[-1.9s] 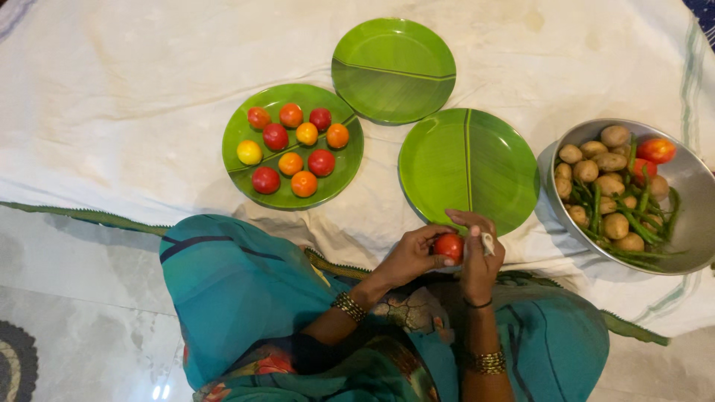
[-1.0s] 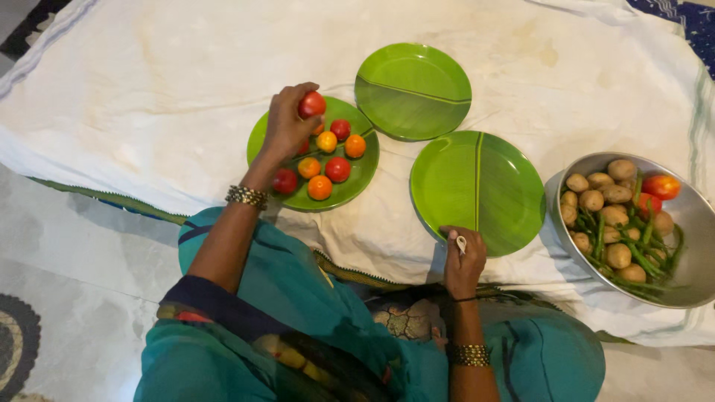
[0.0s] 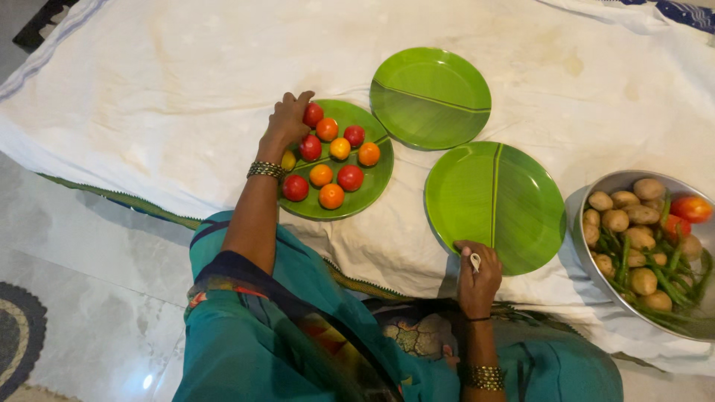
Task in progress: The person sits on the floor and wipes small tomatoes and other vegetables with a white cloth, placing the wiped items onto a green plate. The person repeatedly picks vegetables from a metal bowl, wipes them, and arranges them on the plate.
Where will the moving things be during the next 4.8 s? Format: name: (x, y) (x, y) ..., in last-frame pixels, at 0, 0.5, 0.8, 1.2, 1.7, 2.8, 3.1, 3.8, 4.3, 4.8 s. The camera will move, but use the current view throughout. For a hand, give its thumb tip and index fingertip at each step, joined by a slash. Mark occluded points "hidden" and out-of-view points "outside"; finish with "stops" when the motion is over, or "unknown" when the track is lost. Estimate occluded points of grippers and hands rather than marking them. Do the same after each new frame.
red tomato: (313, 114) (313, 114) (312, 117) (310, 122) (308, 124) (302, 123) stops
red and yellow tomato: (676, 227) (676, 227) (676, 227) (676, 227) (676, 227) (676, 227) (676, 227) (676, 227) (676, 227) (636, 236)
small white cloth: (476, 261) (477, 260) (473, 260) (475, 260) (473, 260) (543, 273) (660, 274) (650, 272) (683, 292) (682, 217)
left hand: (305, 129)/(312, 94) (294, 130)/(295, 108) (311, 124)/(324, 112) (306, 123)/(318, 111) (301, 132)/(318, 113) (419, 255)/(426, 244) (394, 218)/(397, 223) (399, 216)/(400, 220) stops
right hand: (465, 247)/(459, 245) (466, 247)/(460, 245) (464, 247)/(458, 245) (464, 248)/(460, 246) (462, 247)/(459, 245) (533, 258)/(528, 257) (650, 257)/(657, 258) (636, 271)/(652, 259) (662, 294)/(680, 280) (655, 202)/(680, 226)

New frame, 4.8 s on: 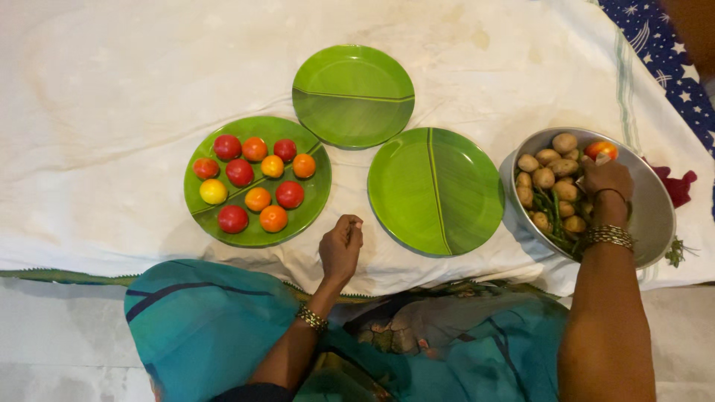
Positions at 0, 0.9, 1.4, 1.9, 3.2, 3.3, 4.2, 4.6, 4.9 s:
red and yellow tomato: (568, 192) (520, 220) (421, 255) (414, 250) (407, 251) (408, 248) (410, 257) stops
small white cloth: (601, 160) (555, 227) (451, 240) (429, 244) (427, 241) (421, 249) (421, 245) (418, 246) (422, 242)
left hand: (360, 223)/(361, 224) (400, 248)/(394, 223) (424, 276)/(418, 241) (412, 268)/(417, 234) (414, 269)/(410, 233) (409, 263)/(407, 231) (413, 275)/(412, 240) (402, 270)/(406, 226) (411, 276)/(409, 234)
right hand: (578, 152)/(601, 168) (539, 213)/(539, 210) (441, 231)/(436, 235) (424, 238)/(416, 234) (425, 239)/(419, 234) (403, 248)/(415, 234) (428, 239)/(415, 241) (400, 250)/(411, 235) (428, 237)/(416, 242)

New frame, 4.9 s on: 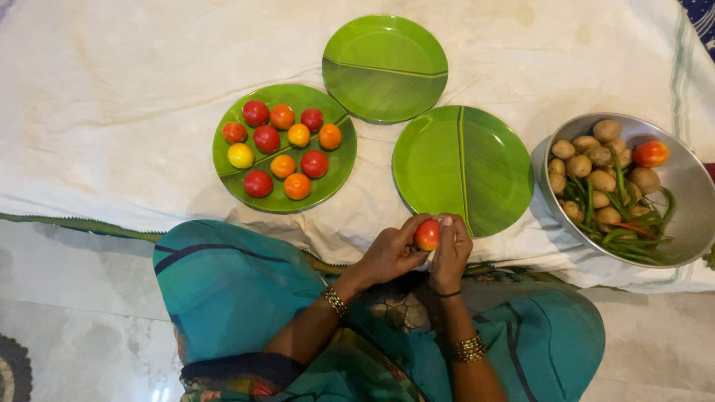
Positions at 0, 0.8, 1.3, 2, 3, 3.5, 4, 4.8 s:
red and yellow tomato: (427, 234) (433, 238) (422, 233) (428, 234) (427, 241) (429, 250) (425, 249) (420, 252)
small white cloth: (440, 222) (433, 261) (435, 230) (444, 222) (454, 227) (438, 262) (435, 261) (452, 234)
left hand: (425, 256)/(427, 213) (428, 261)/(431, 226) (421, 250)/(424, 216) (430, 257)/(424, 222) (431, 260)/(432, 229) (429, 267)/(437, 233) (427, 260)/(435, 239) (428, 251)/(430, 244)
right hand: (447, 218)/(434, 222) (452, 221)/(437, 226) (426, 223)/(428, 223) (455, 216)/(439, 219) (454, 222)/(448, 221) (451, 217)/(441, 222) (448, 217)/(437, 222) (444, 221)/(437, 223)

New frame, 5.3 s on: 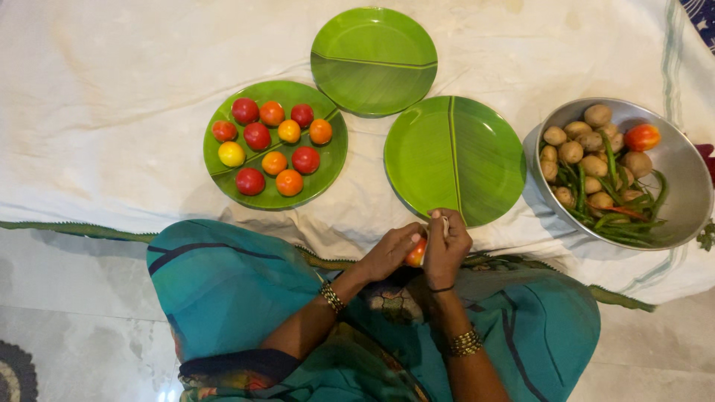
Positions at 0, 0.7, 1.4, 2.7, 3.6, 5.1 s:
left hand: (418, 235)/(424, 243) (416, 236)/(429, 238) (407, 225)/(423, 243) (410, 234)/(423, 238) (400, 218)/(420, 234) (406, 229)/(422, 244)

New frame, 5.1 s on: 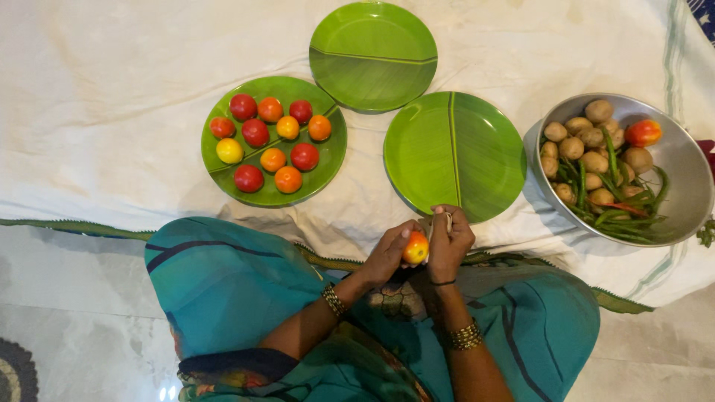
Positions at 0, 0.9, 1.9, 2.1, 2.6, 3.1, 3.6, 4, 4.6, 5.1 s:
red and yellow tomato: (414, 247) (412, 237) (408, 233) (419, 242) (417, 243) (416, 243) (416, 243) (413, 239) (407, 234) (409, 234)
small white cloth: (448, 222) (438, 225) (431, 227) (432, 232) (429, 235) (426, 239) (425, 241) (416, 250) (411, 253) (410, 254)
left hand: (407, 227)/(422, 242) (413, 230)/(420, 235) (416, 231)/(423, 235) (420, 237)/(429, 239) (411, 230)/(427, 229) stops

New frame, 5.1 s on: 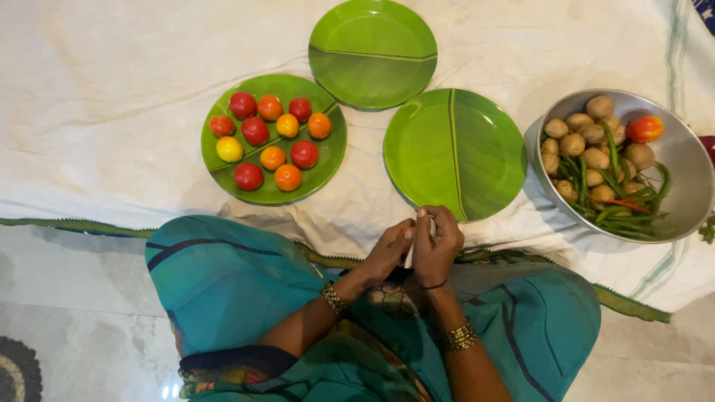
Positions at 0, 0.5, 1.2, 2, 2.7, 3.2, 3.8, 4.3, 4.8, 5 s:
red and yellow tomato: (409, 233) (411, 233) (414, 237) (415, 241) (410, 243) (409, 244) stops
small white cloth: (410, 254) (417, 250) (422, 242) (427, 237) (419, 240) (418, 241) (415, 243) (420, 241) (423, 240) (416, 242)
right hand: (426, 210)/(424, 212) (433, 209)/(429, 211) (435, 210)/(429, 210) (440, 206)/(433, 208) (431, 209)/(426, 210) (431, 209)/(424, 210) (427, 209)/(423, 211) (431, 208)/(426, 210) (436, 208)/(430, 210) (427, 209)/(421, 211)

